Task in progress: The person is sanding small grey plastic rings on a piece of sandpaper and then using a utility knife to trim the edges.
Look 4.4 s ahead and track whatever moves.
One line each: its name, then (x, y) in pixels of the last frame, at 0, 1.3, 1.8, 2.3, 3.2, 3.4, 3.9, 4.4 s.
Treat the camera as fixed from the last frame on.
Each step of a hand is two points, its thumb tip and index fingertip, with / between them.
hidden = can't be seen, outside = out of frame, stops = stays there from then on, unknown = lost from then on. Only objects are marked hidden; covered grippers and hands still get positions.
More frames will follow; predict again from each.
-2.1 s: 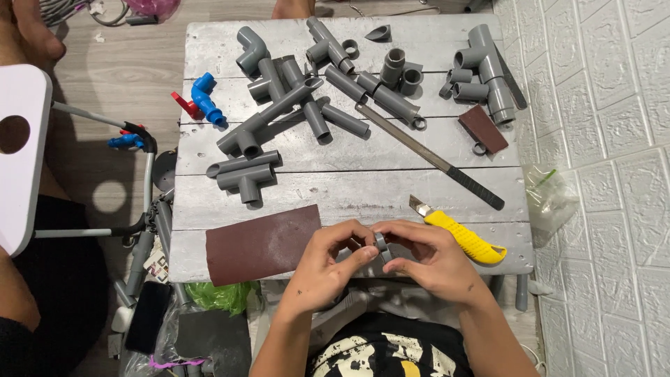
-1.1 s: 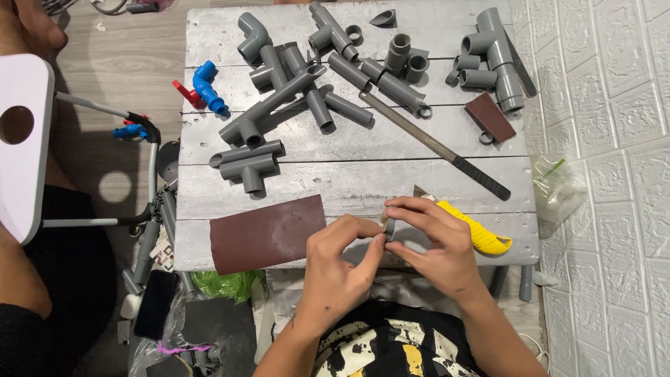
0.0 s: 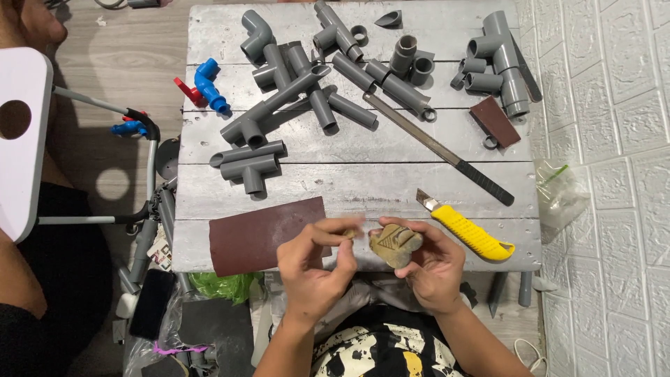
cluster of grey plastic rings with tan tape: (395, 244) (483, 266) (470, 263) (436, 279) (410, 269) (409, 269) (403, 272) (410, 263)
left hand: (355, 249)/(347, 247) (489, 296)/(496, 278) (464, 324)/(457, 318) (425, 294)/(434, 264) (410, 289)/(413, 266) (408, 287)/(413, 265) (389, 279)/(398, 254) (415, 277)/(406, 253)
right hand: (392, 275)/(405, 225) (491, 294)/(499, 246) (465, 295)/(498, 257) (426, 307)/(458, 269) (417, 275)/(418, 267) (419, 277)/(418, 267) (424, 276)/(432, 273) (428, 285)/(427, 266)

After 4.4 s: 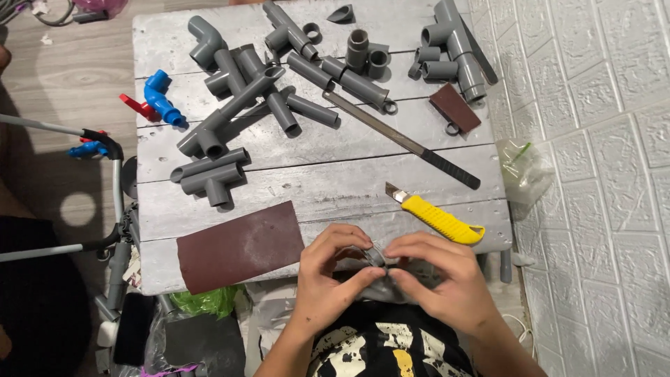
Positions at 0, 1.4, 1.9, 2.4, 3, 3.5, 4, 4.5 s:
cluster of grey plastic rings with tan tape: (376, 259) (377, 255) (369, 261) (358, 256) (378, 261) (377, 259) (375, 259) (382, 263)
left hand: (382, 272)/(370, 249) (385, 278)/(372, 237) (375, 289)/(365, 246) (353, 286)/(348, 238) (383, 283)/(383, 236) (392, 287)/(382, 240) (384, 284)/(378, 237) (387, 287)/(389, 247)
right hand: (395, 278)/(392, 259) (392, 262)/(389, 256) (401, 257)/(396, 252) (481, 296)/(475, 295) (393, 283)/(391, 254) (390, 273)/(383, 249) (387, 273)/(383, 256) (393, 275)/(390, 264)

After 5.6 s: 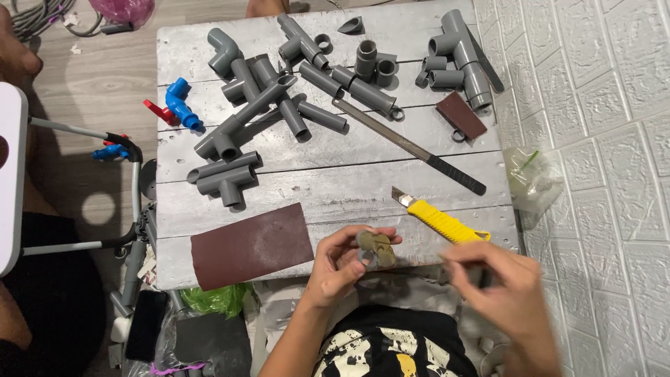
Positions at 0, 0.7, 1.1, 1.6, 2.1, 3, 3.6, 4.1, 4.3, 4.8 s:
cluster of grey plastic rings with tan tape: (375, 250) (385, 260) (366, 258) (372, 257) (371, 255) (378, 251) (370, 253) (371, 251) (368, 251) (374, 246)
left hand: (365, 270)/(374, 233) (386, 286)/(374, 250) (367, 290)/(350, 250) (376, 289)/(359, 247) (379, 284)/(359, 246) (381, 278)/(369, 248) (368, 285)/(361, 239) (374, 278)/(364, 238) (371, 279)/(361, 237) (379, 276)/(365, 236)
right hand: (451, 269)/(446, 253) (434, 248)/(433, 238) (468, 279)/(463, 259) (387, 285)/(383, 275) (388, 277)/(384, 268) (398, 273)/(391, 269) (393, 272)/(392, 260) (395, 271)/(391, 258) stops

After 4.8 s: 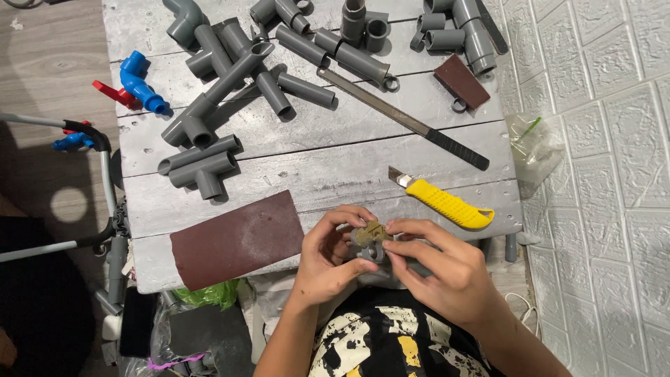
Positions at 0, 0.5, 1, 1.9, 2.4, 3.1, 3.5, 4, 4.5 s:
cluster of grey plastic rings with tan tape: (371, 239) (380, 228) (371, 234) (378, 248) (374, 243) (378, 245) (383, 237) (378, 234) (349, 227)
left hand: (378, 270)/(361, 227) (395, 254)/(369, 207) (375, 261)/(367, 215) (359, 260)/(376, 222) (363, 251)/(366, 214) (372, 256)/(367, 227) (374, 256)/(362, 234) (379, 261)/(352, 219) (368, 248)/(346, 196)
right hand: (392, 261)/(387, 247) (393, 249)/(389, 235) (407, 244)/(401, 226) (400, 258)/(396, 249) (401, 248)/(396, 241) (391, 263)/(383, 238) (393, 238)/(392, 218) (396, 254)/(390, 217) (436, 215)/(438, 184)

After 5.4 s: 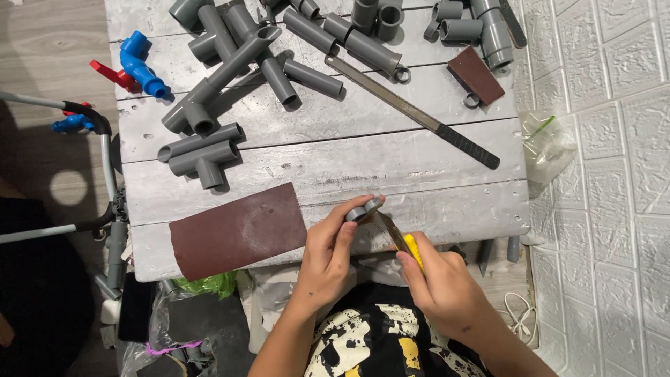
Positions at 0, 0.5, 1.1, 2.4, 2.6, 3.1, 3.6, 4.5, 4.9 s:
cluster of grey plastic rings with tan tape: (364, 209) (370, 216) (359, 222) (354, 236) (346, 235) (358, 236) (360, 235) (355, 231) (376, 241)
yellow utility knife: (411, 249) (403, 250) (402, 282) (426, 228) (436, 214) (399, 253) (394, 251) (522, 265) (434, 270)
left hand: (356, 222)/(371, 197) (364, 229)/(374, 201) (356, 236)/(371, 210) (344, 226)/(367, 208) (330, 222)/(357, 214) (346, 218)/(368, 217) (356, 225)/(378, 231) (340, 217)/(360, 213) (367, 226)/(382, 216)
right hand: (401, 263)/(397, 253) (395, 254)/(380, 252) (405, 256)/(390, 274) (392, 208)/(395, 213) (413, 202)/(414, 205) (387, 238)/(371, 230) (377, 245)/(368, 241) (507, 282)/(517, 275) (421, 266)/(400, 246)

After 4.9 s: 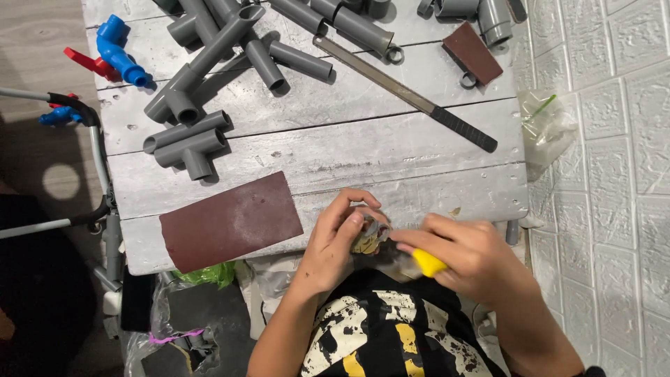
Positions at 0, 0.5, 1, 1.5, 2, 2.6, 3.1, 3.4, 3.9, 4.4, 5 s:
cluster of grey plastic rings with tan tape: (370, 231) (372, 234) (360, 224) (350, 216) (351, 222) (351, 232) (349, 244) (353, 244) (333, 230) (349, 236) (361, 243)
yellow utility knife: (427, 261) (411, 253) (409, 262) (402, 256) (392, 251) (385, 259) (389, 270) (400, 290) (406, 263) (399, 265) (408, 245)
left hand: (359, 216)/(375, 205) (365, 215)/(387, 208) (351, 201)/(384, 208) (338, 216)/(368, 200) (341, 224)/(370, 211) (347, 236)/(371, 217) (350, 252)/(374, 227) (357, 252)/(375, 224) (308, 234)/(345, 219) (355, 269)/(350, 222) (370, 265)/(364, 230)
right hand: (416, 255)/(394, 236) (394, 241)/(387, 238) (388, 236)/(381, 228) (401, 264)/(403, 250) (389, 261)/(395, 246) (378, 278)/(372, 264) (383, 280)/(375, 290) (384, 271)/(377, 285) (383, 269)/(377, 263) (377, 256)/(361, 233) (381, 253)/(379, 237)

